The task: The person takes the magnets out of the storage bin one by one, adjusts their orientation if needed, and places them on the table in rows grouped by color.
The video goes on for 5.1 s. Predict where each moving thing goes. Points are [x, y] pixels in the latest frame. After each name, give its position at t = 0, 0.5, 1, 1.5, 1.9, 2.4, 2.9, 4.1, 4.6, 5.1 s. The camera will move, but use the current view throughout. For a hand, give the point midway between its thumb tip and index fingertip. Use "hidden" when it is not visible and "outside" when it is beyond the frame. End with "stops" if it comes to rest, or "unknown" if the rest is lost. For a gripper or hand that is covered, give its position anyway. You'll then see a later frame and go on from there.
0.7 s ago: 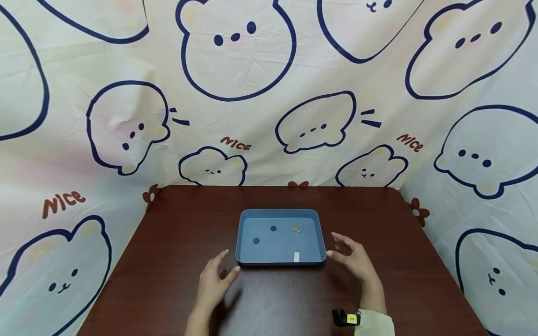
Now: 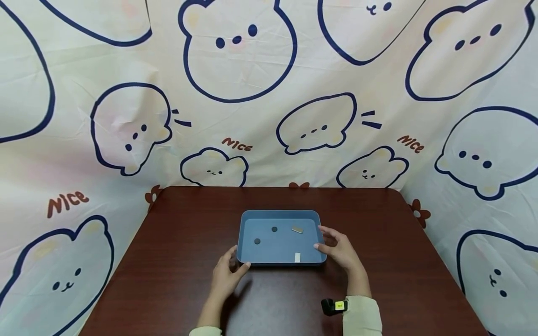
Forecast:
right hand: [310, 236] [301, 232] [295, 228] [294, 227] [294, 227] [292, 231] [290, 232] [289, 236] [287, 236] [294, 235]

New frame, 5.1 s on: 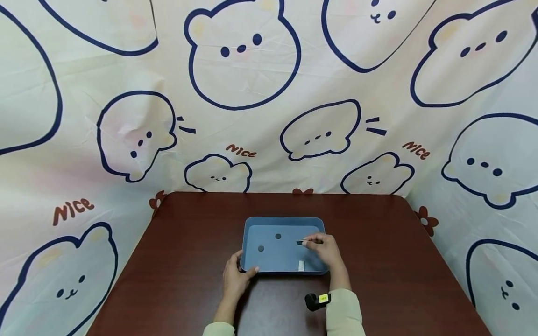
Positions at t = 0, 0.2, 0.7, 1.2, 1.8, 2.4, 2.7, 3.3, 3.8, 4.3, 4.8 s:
rectangular silver magnet: [301, 243] [308, 243] [320, 241] [332, 240] [336, 242] stops
right hand: [298, 242] [305, 242] [317, 241] [330, 241] [334, 242] [335, 241] [336, 243] [338, 246] [337, 244] stops

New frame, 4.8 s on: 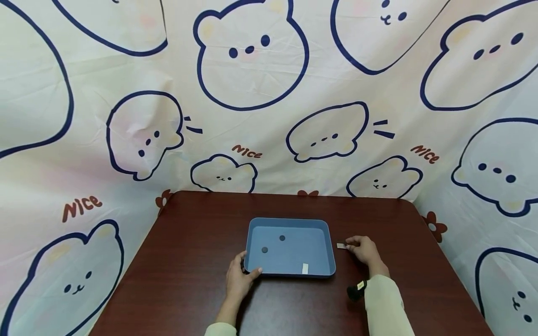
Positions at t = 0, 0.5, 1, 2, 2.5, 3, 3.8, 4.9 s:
rectangular silver magnet: [305, 269] [305, 269] [305, 269] [305, 269] [305, 269] [300, 266] [296, 262] [293, 262]
right hand: [341, 244] [335, 247] [330, 245] [307, 251] [299, 260] [292, 254] [293, 250] [289, 257]

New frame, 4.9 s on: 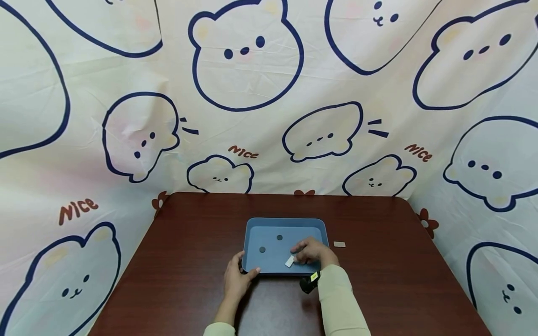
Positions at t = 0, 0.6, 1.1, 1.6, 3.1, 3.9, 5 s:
rectangular silver magnet: [290, 261] [290, 262] [288, 260] [288, 256] [288, 254] [290, 248] [324, 243]
right hand: [287, 256] [288, 259] [287, 259] [285, 254] [285, 254] [288, 250] [321, 244]

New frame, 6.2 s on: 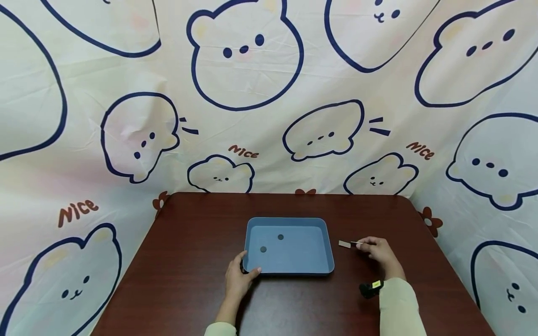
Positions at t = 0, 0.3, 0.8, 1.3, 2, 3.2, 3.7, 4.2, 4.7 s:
rectangular silver magnet: [355, 245] [357, 244] [355, 243] [358, 239] [374, 243] [382, 249] stops
right hand: [351, 245] [354, 243] [352, 242] [356, 240] [372, 244] [382, 251] [379, 249] [377, 245] [361, 238]

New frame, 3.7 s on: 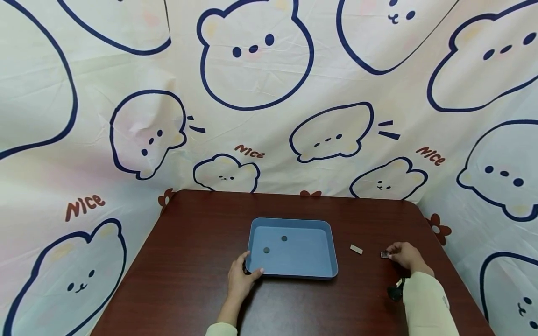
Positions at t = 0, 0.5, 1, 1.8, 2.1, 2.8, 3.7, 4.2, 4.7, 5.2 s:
right hand: [385, 254] [383, 250] [366, 243] [342, 237] [330, 235] [309, 233] [283, 235] [279, 240] [276, 244] [277, 249]

